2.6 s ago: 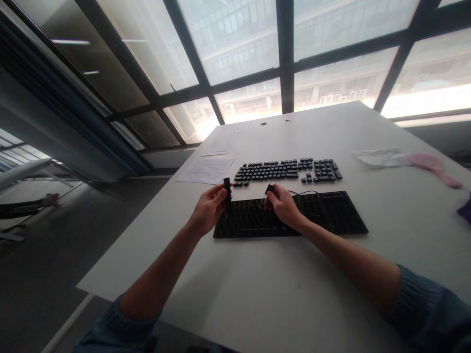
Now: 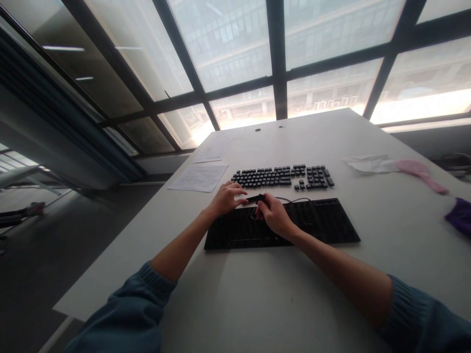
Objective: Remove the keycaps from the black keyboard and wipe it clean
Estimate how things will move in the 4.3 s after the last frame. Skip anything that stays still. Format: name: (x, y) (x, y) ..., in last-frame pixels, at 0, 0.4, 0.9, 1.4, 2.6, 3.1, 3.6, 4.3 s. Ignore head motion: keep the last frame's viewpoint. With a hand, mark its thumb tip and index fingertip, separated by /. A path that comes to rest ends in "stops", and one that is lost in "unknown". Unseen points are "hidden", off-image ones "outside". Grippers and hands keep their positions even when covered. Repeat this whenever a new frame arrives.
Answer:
long black spacebar keycap: (252, 199) (254, 195) (257, 193) stops
left hand: (246, 200)/(247, 195) (249, 193)/(254, 196) (252, 191)/(258, 194) (253, 196)/(256, 192) (251, 190)/(255, 190) (252, 190)/(255, 191) (252, 193)/(256, 189) (247, 186)/(249, 185)

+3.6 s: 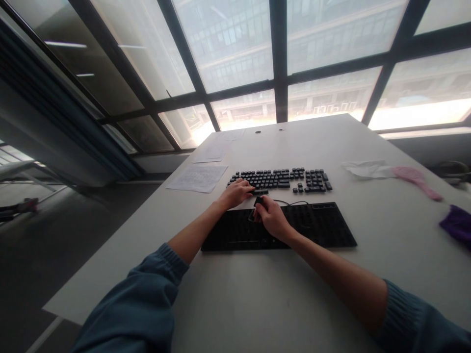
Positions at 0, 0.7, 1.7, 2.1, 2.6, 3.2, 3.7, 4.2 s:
wire keycap puller with black handle: (258, 203) (258, 204) (259, 202) (259, 203) (271, 196) (304, 200) stops
small black keycap: hidden hidden hidden hidden hidden (269, 242) (266, 196) (274, 190)
left hand: (251, 195)/(255, 191) (246, 188)/(248, 187) (245, 183)/(248, 183) (235, 189)/(238, 187) (270, 246)/(269, 236) (272, 245)/(273, 242) (267, 202)/(268, 198) (275, 194)/(276, 189)
right hand: (256, 205)/(257, 209) (256, 205)/(258, 210) (256, 205)/(258, 209) (256, 206)/(258, 210) (269, 191)/(270, 198) (300, 196)/(303, 205) stops

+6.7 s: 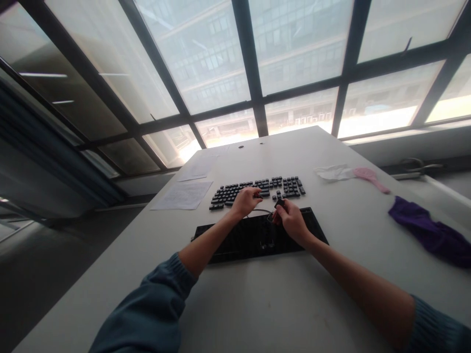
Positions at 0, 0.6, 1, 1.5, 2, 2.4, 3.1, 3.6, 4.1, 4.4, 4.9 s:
small black keycap: hidden hidden hidden hidden hidden (269, 246) (268, 195) (267, 196) (264, 199) stops
left hand: (261, 199)/(263, 193) (261, 200)/(261, 195) (273, 256)/(274, 245) (272, 249)/(277, 245) (272, 254)/(273, 243) (270, 250)/(272, 245) (267, 198)/(268, 194) (266, 201)/(268, 195) (233, 201)/(234, 199) (239, 203)/(241, 202) (239, 204)/(241, 204)

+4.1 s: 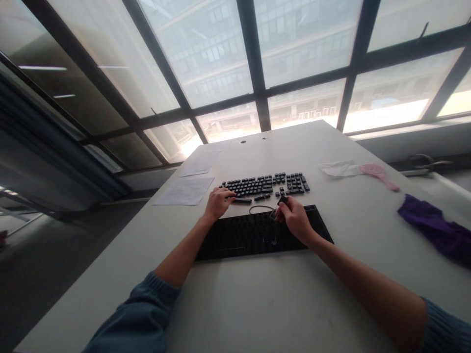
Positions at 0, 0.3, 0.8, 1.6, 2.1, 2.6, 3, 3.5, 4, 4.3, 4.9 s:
wire keycap puller with black handle: (282, 203) (282, 203) (282, 204) (282, 203) (282, 202) (282, 203) (282, 202) (285, 200) (284, 200) (284, 201) (290, 198)
small black keycap: hidden hidden hidden hidden hidden hidden hidden hidden (275, 242) (266, 239) (269, 221)
left hand: (234, 197)/(236, 195) (241, 200)/(243, 198) (240, 200)/(242, 200) (236, 187)/(237, 183) (268, 197)/(271, 193) (268, 198)/(271, 193) (267, 197)/(269, 189) (278, 254)/(281, 246) (277, 247)/(280, 244) (271, 239)/(272, 239) (270, 228)/(274, 218)
right hand: (279, 202)/(281, 209) (278, 203)/(281, 209) (277, 202)/(280, 209) (277, 202)/(281, 209) (279, 202)/(281, 209) (278, 202)/(281, 209) (278, 202)/(281, 208) (281, 199)/(284, 206) (281, 200)/(283, 208) (280, 200)/(283, 207) (287, 195)/(287, 204)

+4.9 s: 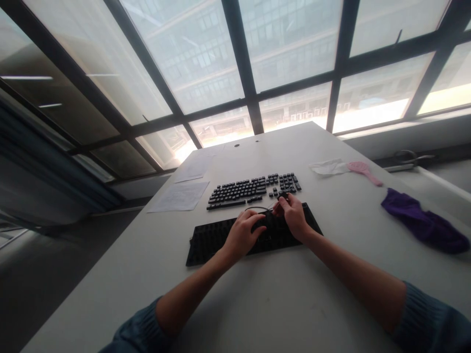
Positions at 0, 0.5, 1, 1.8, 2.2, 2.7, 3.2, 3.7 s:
wire keycap puller with black handle: (282, 198) (280, 198) (280, 198) (278, 199) (279, 197) (278, 198) (278, 198) (263, 212)
small black keycap: (263, 222) (267, 222) (259, 214) (254, 208) (255, 192) (265, 194) stops
left hand: (264, 228)/(267, 218) (269, 228)/(271, 223) (257, 216)/(259, 211) (251, 211)/(255, 207) (254, 191)/(254, 191) (267, 196)/(264, 194) (263, 187)/(262, 184) (213, 217)/(216, 214)
right hand: (278, 195)/(280, 204) (277, 196)/(278, 204) (275, 197)/(278, 205) (274, 197)/(277, 205) (275, 198)/(277, 204) (275, 197)/(276, 203) (275, 198)/(276, 202) (262, 216)/(262, 217)

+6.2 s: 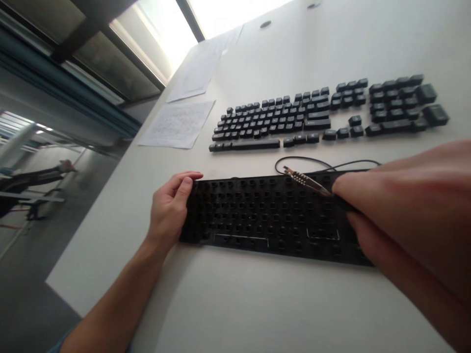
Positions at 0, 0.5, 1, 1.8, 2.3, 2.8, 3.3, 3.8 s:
left hand: (190, 180)/(197, 177) (190, 180)/(197, 176) (181, 177)/(192, 174) (185, 179)/(193, 169) (182, 181)/(190, 172) (172, 185)/(192, 178) (162, 198)/(177, 182) (171, 197)/(173, 195)

